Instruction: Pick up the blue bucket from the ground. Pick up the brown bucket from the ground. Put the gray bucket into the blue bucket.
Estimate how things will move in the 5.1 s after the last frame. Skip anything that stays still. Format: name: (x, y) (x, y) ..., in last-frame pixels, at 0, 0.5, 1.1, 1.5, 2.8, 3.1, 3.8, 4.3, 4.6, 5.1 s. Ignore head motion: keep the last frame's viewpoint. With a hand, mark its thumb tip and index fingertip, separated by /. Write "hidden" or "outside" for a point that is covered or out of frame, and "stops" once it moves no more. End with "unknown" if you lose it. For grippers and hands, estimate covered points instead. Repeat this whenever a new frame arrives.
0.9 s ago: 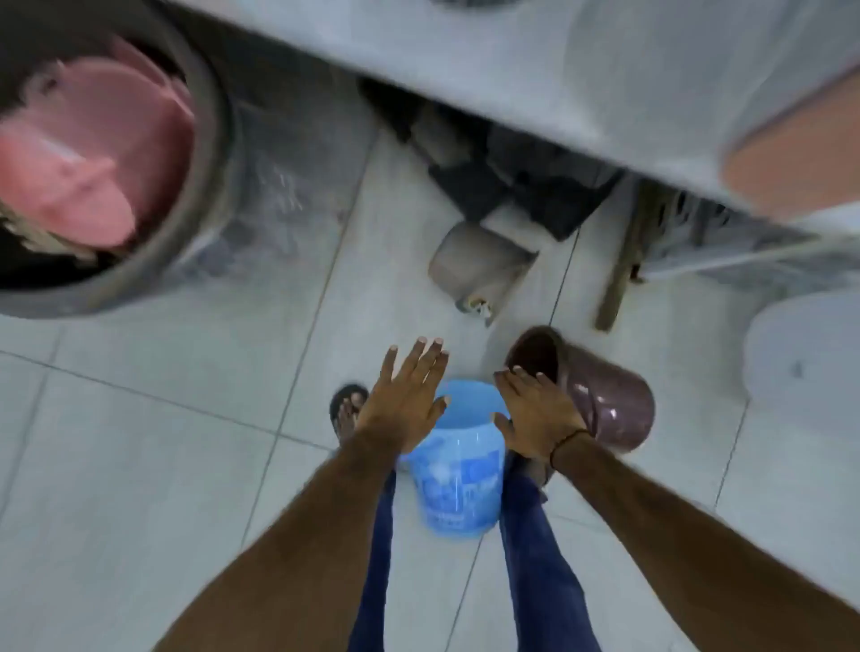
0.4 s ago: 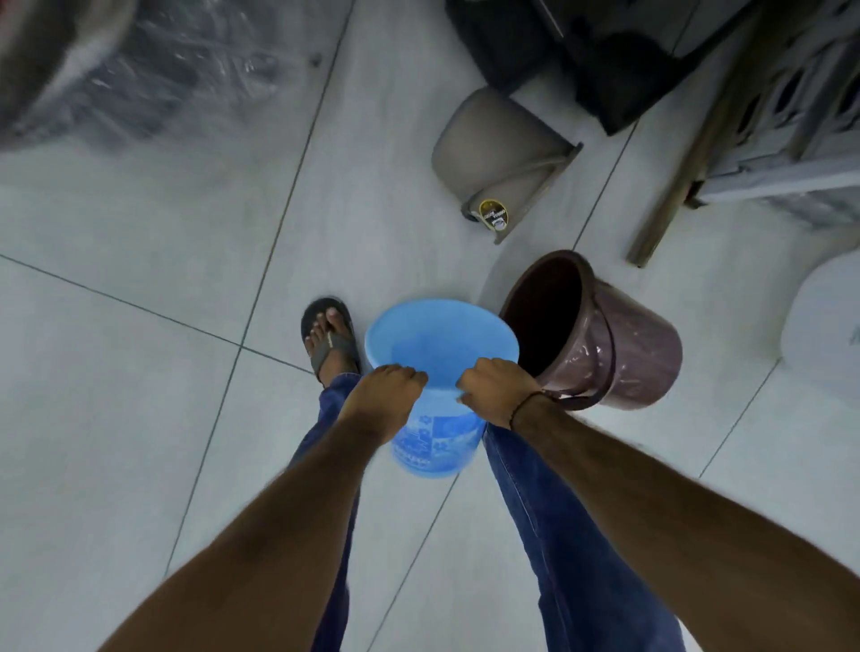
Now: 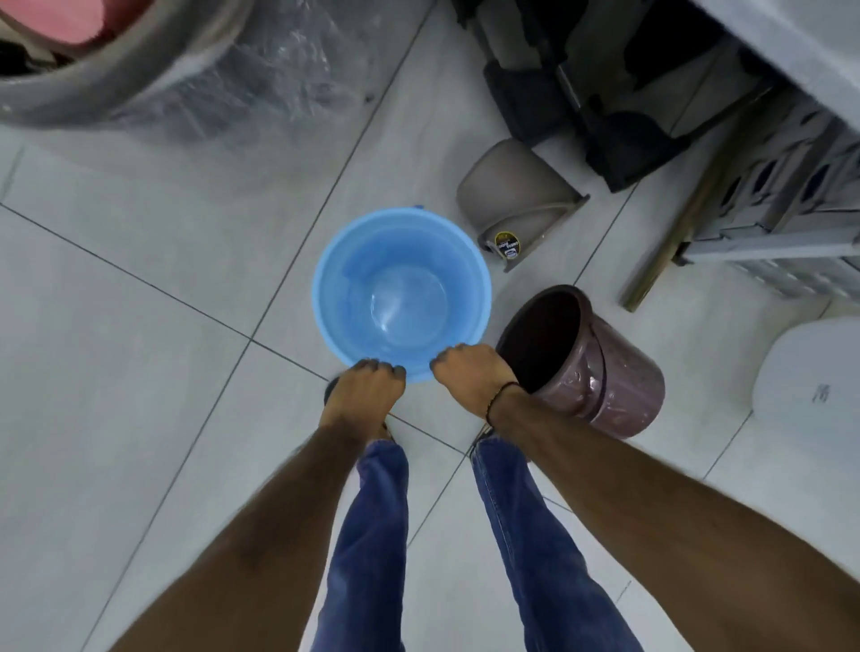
blue plastic bucket: (402, 293) (388, 312) (388, 312) (388, 312) (388, 312) (388, 312) (388, 312) (388, 312) (396, 322) (404, 316)
dark brown plastic bucket: (580, 363) (580, 363) (574, 371) (649, 329) (638, 365) stops
small gray plastic bucket: (519, 202) (519, 202) (519, 202) (519, 202) (525, 200) (539, 210) (406, 287) (391, 315) (395, 317) (403, 310)
left hand: (355, 419)/(374, 405) (398, 402)/(405, 380) (555, 405)/(557, 397) (613, 399)/(620, 388) (529, 232)/(536, 234) (506, 201)/(521, 204) (355, 407)/(378, 377) (348, 378)/(348, 356) (358, 386)/(356, 388) (373, 388)/(379, 386)
right hand: (459, 370)/(447, 370) (477, 377)/(458, 352) (594, 380)/(588, 382) (677, 408)/(662, 402) (504, 260)/(502, 258) (519, 253)/(517, 245) (465, 370)/(450, 371) (411, 371)/(414, 368) (454, 336)/(464, 334) (473, 340)/(473, 336)

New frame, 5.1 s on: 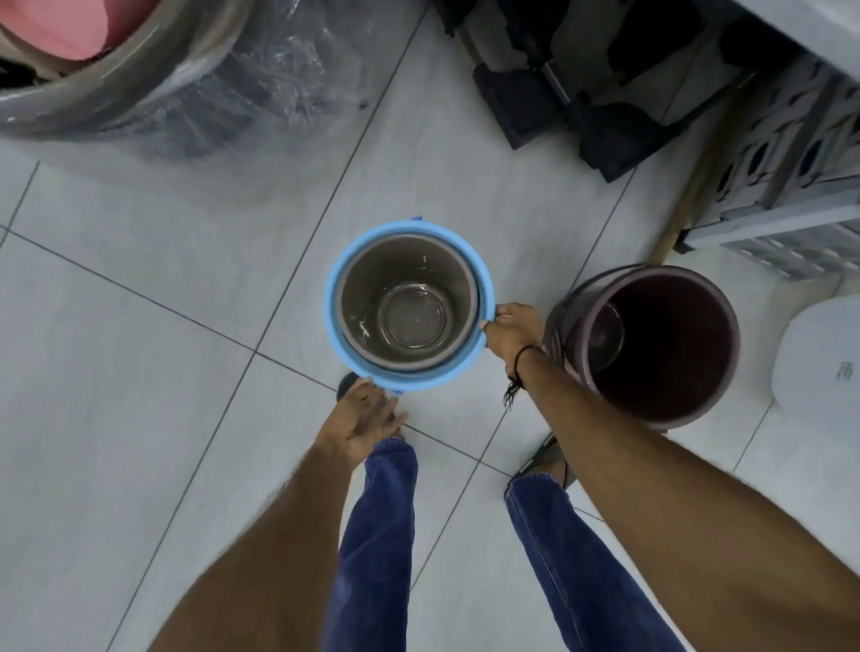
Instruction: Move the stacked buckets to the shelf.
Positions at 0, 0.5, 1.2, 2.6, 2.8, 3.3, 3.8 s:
blue plastic bucket: (408, 307) (549, 267) (794, 373) hidden hidden hidden hidden
dark brown plastic bucket: (645, 347) (645, 347) hidden (551, 188) hidden hidden outside
small gray plastic bucket: (407, 301) (559, 261) (813, 370) hidden hidden hidden hidden
left hand: (380, 380)/(386, 378) (492, 364)/(490, 356) (745, 429)/(728, 422) unknown
right hand: (480, 325)/(481, 321) (676, 347)/(681, 338) outside unknown

